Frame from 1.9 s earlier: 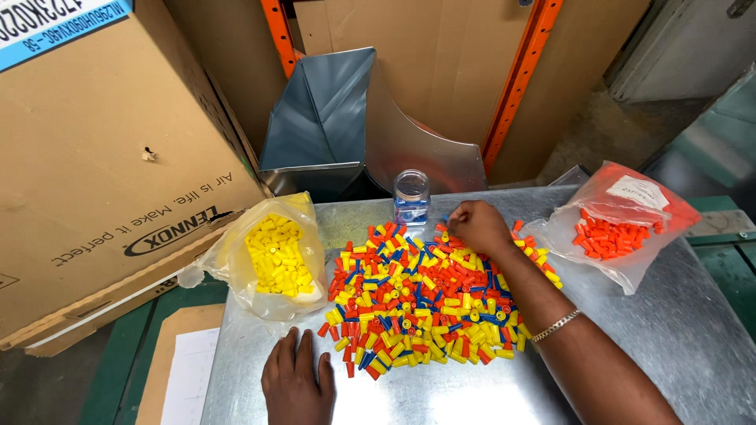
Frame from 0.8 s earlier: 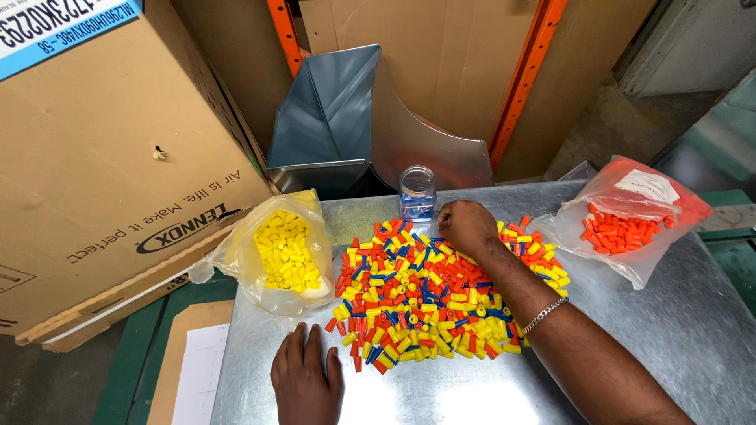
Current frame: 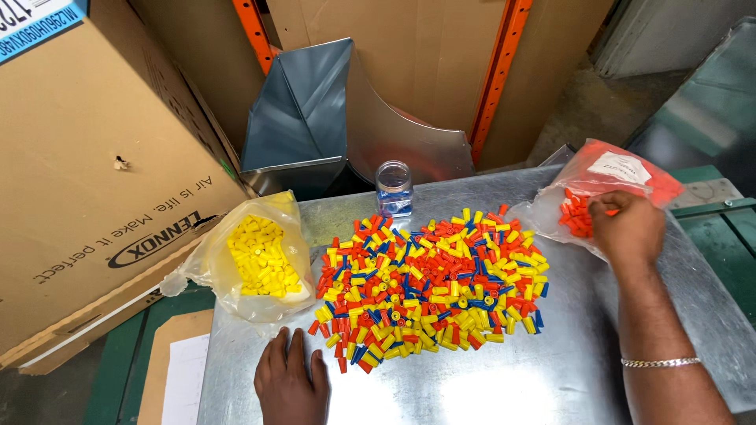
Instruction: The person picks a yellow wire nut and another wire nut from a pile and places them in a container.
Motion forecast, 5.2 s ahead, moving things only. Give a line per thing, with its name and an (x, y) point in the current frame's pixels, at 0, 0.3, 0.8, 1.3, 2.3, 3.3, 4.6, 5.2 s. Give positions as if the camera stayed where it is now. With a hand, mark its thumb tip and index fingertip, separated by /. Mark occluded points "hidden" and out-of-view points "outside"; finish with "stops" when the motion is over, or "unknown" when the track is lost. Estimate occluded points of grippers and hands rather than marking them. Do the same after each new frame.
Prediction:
yellow wire nut: hidden hidden (431, 226) (388, 242) hidden hidden hidden hidden
right hand: (594, 203)/(595, 201) (565, 208)/(560, 197) (433, 229)/(423, 219) (397, 236)/(387, 236) (399, 224)/(392, 217) (427, 224)/(424, 227) (446, 235)/(437, 223) (455, 236)/(444, 231)

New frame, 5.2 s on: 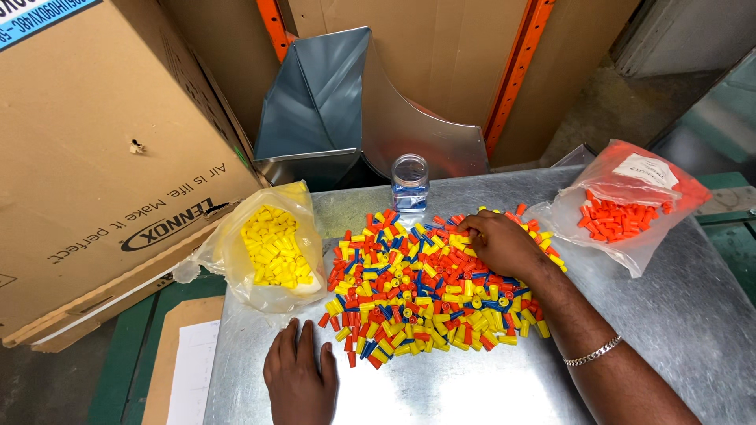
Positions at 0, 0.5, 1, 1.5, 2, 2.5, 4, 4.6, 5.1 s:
red wire nut: hidden hidden (501, 221) (591, 208) hidden hidden hidden hidden hidden
red wire nut: hidden hidden hidden hidden (458, 217) (494, 218) hidden hidden hidden
right hand: (471, 234)/(459, 229) (470, 239)/(460, 232) (513, 212)/(505, 212) (605, 212)/(595, 206) (463, 221)/(453, 210) (498, 208)/(496, 208) (512, 219)/(508, 215) (560, 215)/(555, 205) (455, 217)/(442, 213)

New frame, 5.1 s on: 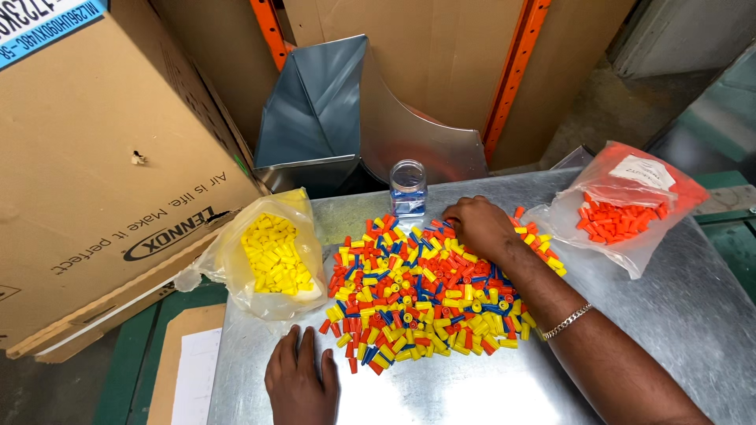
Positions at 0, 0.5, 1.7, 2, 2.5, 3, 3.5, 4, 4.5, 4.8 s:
red wire nut: hidden hidden hidden hidden (442, 227) (490, 219) hidden hidden hidden hidden
yellow wire nut: hidden hidden hidden hidden hidden hidden hidden hidden (433, 242) (367, 270)
right hand: (454, 221)/(441, 218) (584, 204)/(577, 198) outside/(746, 189) (518, 225)/(514, 219) (438, 226)/(428, 225) (498, 215)/(493, 215) (637, 220)/(631, 210) (452, 239)/(445, 232) (433, 248)/(430, 237) (369, 270)/(367, 266)

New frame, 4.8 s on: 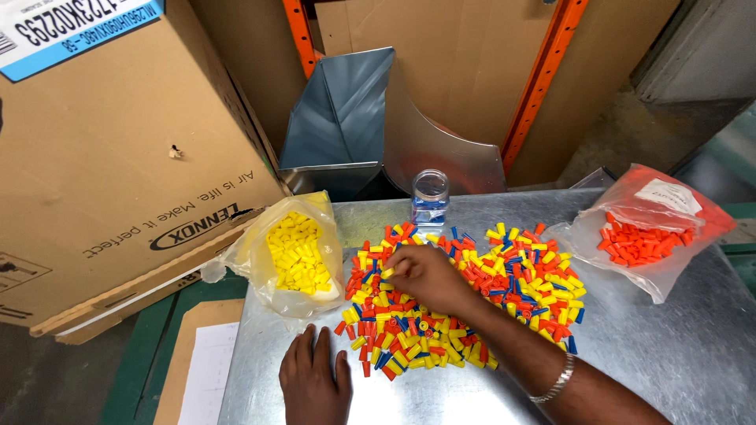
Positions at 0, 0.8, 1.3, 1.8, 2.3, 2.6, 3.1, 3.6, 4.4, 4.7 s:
right hand: (389, 273)/(388, 269) (434, 240)/(429, 237) (443, 242)/(438, 233) (444, 243)/(441, 237) (438, 237)/(438, 239) (460, 230)/(454, 233) (649, 241)/(647, 234) (464, 244)/(458, 231) (537, 247)/(535, 240) (653, 248)/(650, 237)

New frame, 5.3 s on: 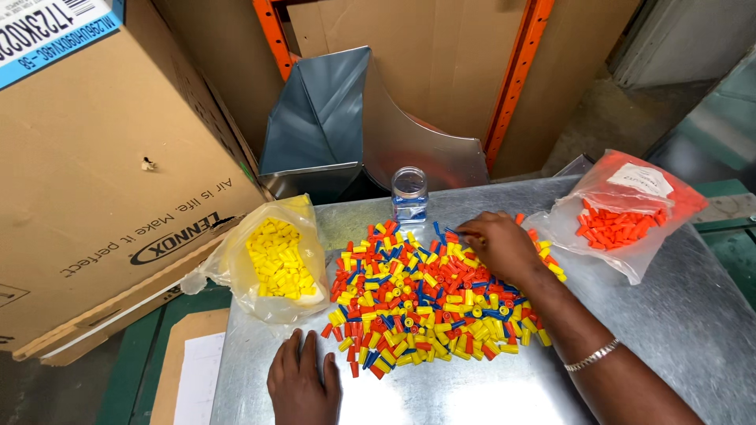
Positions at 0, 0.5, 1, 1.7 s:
red wire nut: (451, 237) (454, 231) (478, 235) hidden
right hand: (470, 233)/(461, 224) (459, 237)/(450, 226) (480, 240)/(474, 222) (561, 243)/(552, 226)

